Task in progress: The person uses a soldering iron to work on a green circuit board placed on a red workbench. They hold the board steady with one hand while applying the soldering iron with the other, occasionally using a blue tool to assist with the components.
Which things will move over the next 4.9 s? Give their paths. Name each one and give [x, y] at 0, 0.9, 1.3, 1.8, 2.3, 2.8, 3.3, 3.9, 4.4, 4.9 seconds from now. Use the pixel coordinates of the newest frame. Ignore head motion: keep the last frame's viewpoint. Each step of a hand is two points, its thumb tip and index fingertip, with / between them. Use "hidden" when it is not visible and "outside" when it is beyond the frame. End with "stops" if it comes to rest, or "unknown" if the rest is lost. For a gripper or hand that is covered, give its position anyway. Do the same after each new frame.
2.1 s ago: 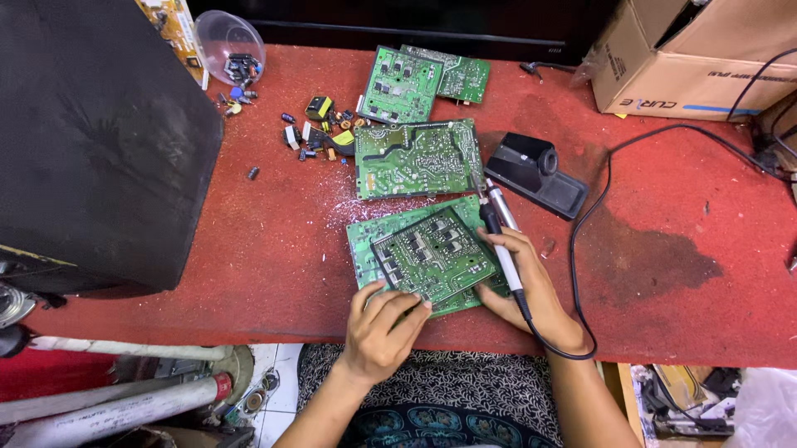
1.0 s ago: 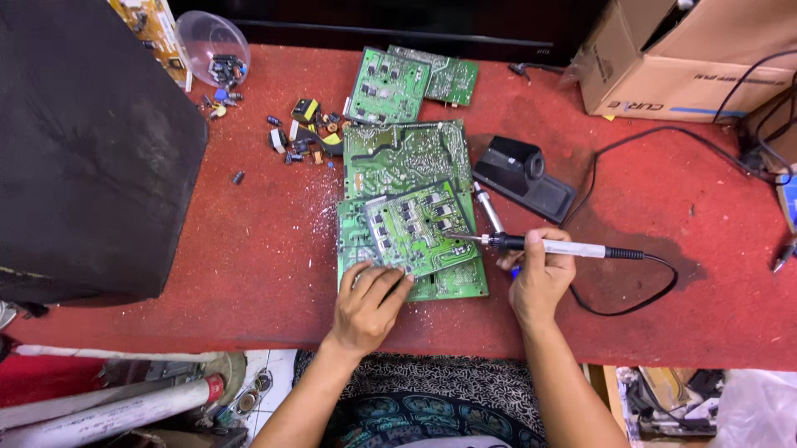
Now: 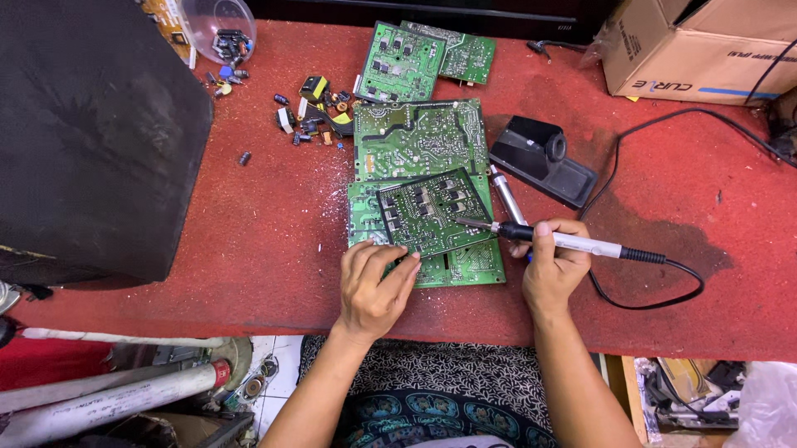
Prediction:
white and black soldering iron: [558, 239] [545, 229] [548, 198] [561, 201] [539, 220] [542, 221] [543, 223] [543, 225] [540, 217] [546, 208]
small square green circuit board with black edging: [435, 213] [432, 208] [431, 186] [432, 205] [447, 247] [445, 248] [444, 243] [444, 242] [438, 234] [442, 217]
large light green circuit board: [423, 233] [423, 226] [420, 207] [419, 209] [419, 209] [419, 209] [419, 209] [419, 209] [412, 174] [406, 157]
green power circuit board with wire connectors: [420, 139] [420, 139] [420, 139] [420, 139] [420, 139] [412, 120] [398, 48] [395, 68] stops
left hand: [416, 263]/[418, 257] [442, 281]/[427, 258] [441, 259]/[427, 236] [409, 247]/[421, 238] [418, 319]/[410, 278] [363, 138]/[358, 136] [347, 88]/[346, 87] [358, 163]/[331, 182] [345, 165]/[351, 173] [407, 242]/[376, 234]
right hand: [542, 224]/[545, 227] [552, 216]/[540, 218] [560, 187]/[543, 190] [566, 189]/[553, 184] [536, 208]/[528, 202] [533, 209]/[531, 203] [535, 211]/[536, 204] [531, 212]/[535, 207] [521, 201]/[530, 197] [530, 191]/[535, 188]

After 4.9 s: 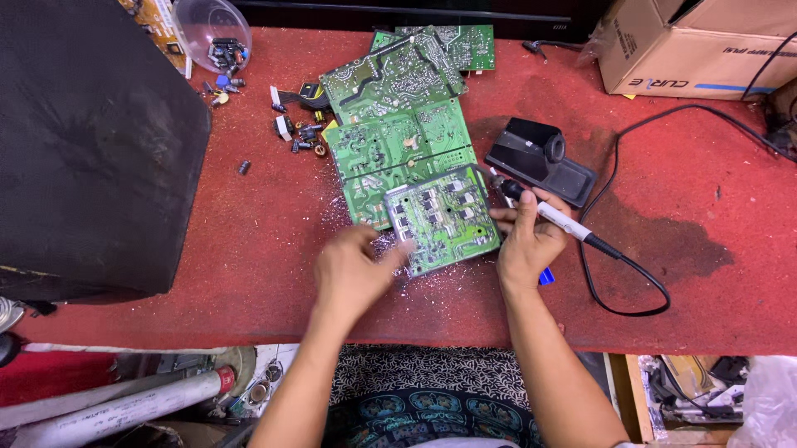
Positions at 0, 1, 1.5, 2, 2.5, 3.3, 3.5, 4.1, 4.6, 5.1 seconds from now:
white and black soldering iron: [547, 210] [549, 250] [534, 241] [525, 237] [525, 233] [522, 223] [532, 228] [549, 250] [550, 255] [544, 258]
large light green circuit board: [403, 164] [403, 164] [404, 164] [402, 160] [413, 154] [411, 145] stops
left hand: [408, 248]/[377, 240] [420, 275]/[404, 257] [347, 189]/[338, 179] [333, 181]/[333, 164] [350, 183]/[347, 168] [425, 270]/[390, 225] [418, 266]/[392, 230] [423, 258]/[401, 238] [422, 255]/[405, 243] [422, 255]/[405, 244]
right hand: [530, 194]/[535, 190] [535, 238]/[533, 234] [528, 231]/[519, 227] [520, 227]/[512, 220] [520, 223]/[511, 214] [517, 213]/[507, 204] [530, 217]/[520, 210] [532, 234]/[534, 233] [532, 240]/[535, 241] [524, 242]/[530, 244]

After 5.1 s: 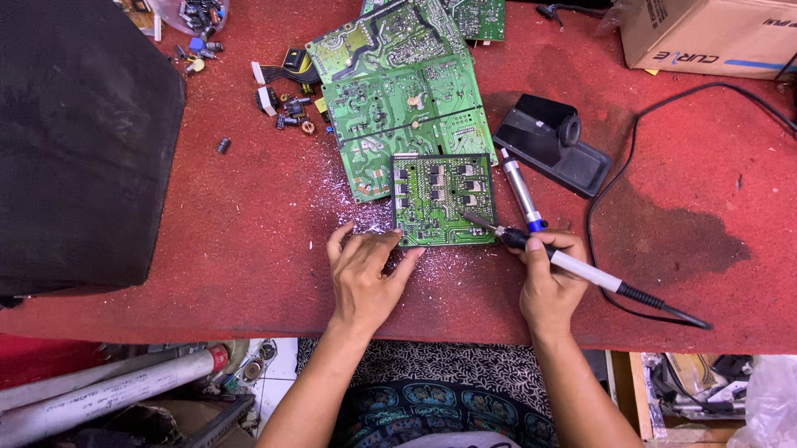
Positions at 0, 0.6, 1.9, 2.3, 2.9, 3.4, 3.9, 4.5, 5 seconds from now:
right hand: [533, 236]/[538, 238] [531, 237]/[532, 242] [538, 233]/[540, 236] [534, 232]/[536, 236] [533, 236]/[534, 242] [532, 228]/[534, 232] [535, 230]/[534, 235] [516, 230]/[531, 220] [534, 234]/[544, 224]

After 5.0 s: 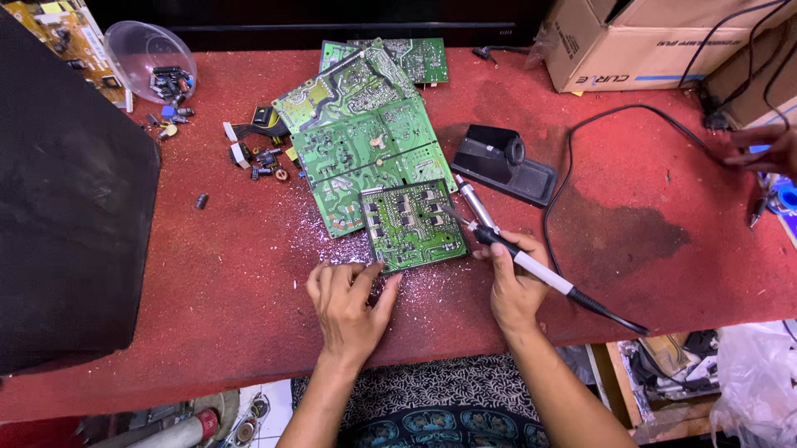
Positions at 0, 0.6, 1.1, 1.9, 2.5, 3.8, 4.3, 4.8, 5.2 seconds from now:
white and black soldering iron: [519, 258] [517, 255] [518, 256] [479, 251] [453, 261] [510, 251] [499, 258] stops
left hand: [397, 278]/[381, 268] [400, 276]/[380, 264] [400, 276]/[382, 264] [400, 276]/[382, 264] [448, 295]/[413, 245] [401, 275]/[379, 259] stops
right hand: [497, 245]/[504, 235] [497, 246]/[507, 234] [499, 246]/[508, 235] [454, 245]/[463, 228] [433, 258]/[441, 237] [512, 247]/[496, 238] [492, 251]/[487, 241] [483, 257]/[485, 245] [485, 256]/[484, 244]

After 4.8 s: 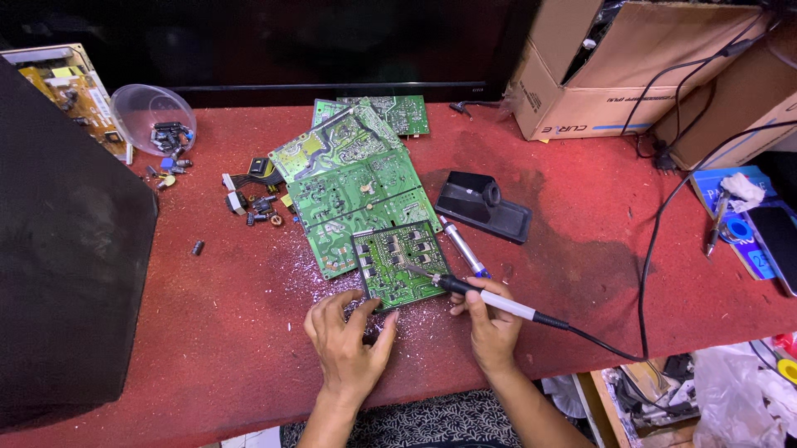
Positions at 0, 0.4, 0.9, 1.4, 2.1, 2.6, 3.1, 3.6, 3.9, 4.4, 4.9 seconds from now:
white and black soldering iron: [483, 296] [482, 297] [482, 295] [484, 296] [507, 299] [499, 295] [499, 295] [497, 294] [498, 294] [492, 291] [505, 280]
left hand: [394, 313]/[376, 302] [395, 314]/[375, 301] [395, 313]/[377, 301] [393, 314]/[365, 291] [390, 312]/[371, 307] [387, 312]/[371, 310] [388, 311]/[372, 311] [389, 311]/[373, 313] [389, 311]/[373, 314] [389, 312]/[372, 310] [380, 308]/[364, 312]
right hand: [471, 293]/[472, 281] [473, 293]/[471, 281] [467, 291]/[470, 279] [469, 291]/[472, 281] [487, 283]/[496, 283] [476, 283]/[485, 274] [474, 282]/[483, 273] [474, 282]/[479, 275] [474, 283]/[480, 274] [466, 282]/[476, 271] [478, 270]/[482, 272]

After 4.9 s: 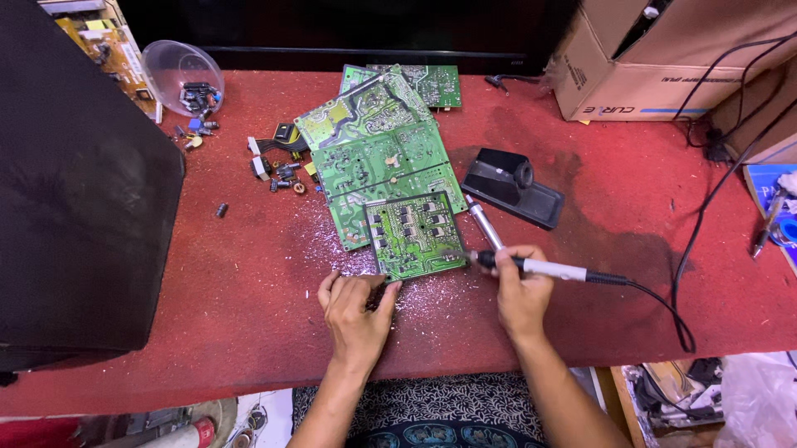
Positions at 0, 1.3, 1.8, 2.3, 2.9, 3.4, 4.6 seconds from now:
white and black soldering iron: [529, 265] [505, 212] [494, 182] [511, 192] [527, 172] [521, 194] [502, 218]
blue and silver desoldering pump: [496, 241] hidden hidden hidden [498, 247] [427, 250] [313, 198]
left hand: [398, 283]/[381, 285] [394, 270]/[372, 258] [401, 275]/[352, 239] [396, 282]/[349, 234] [525, 287]/[525, 280] [427, 256]/[425, 225] [288, 193]/[299, 169]
right hand: [502, 252]/[506, 255] [478, 200]/[477, 199] [470, 168]/[465, 167] [491, 181]/[483, 181] [505, 163]/[497, 162] [495, 187]/[493, 191] [477, 209]/[477, 212]

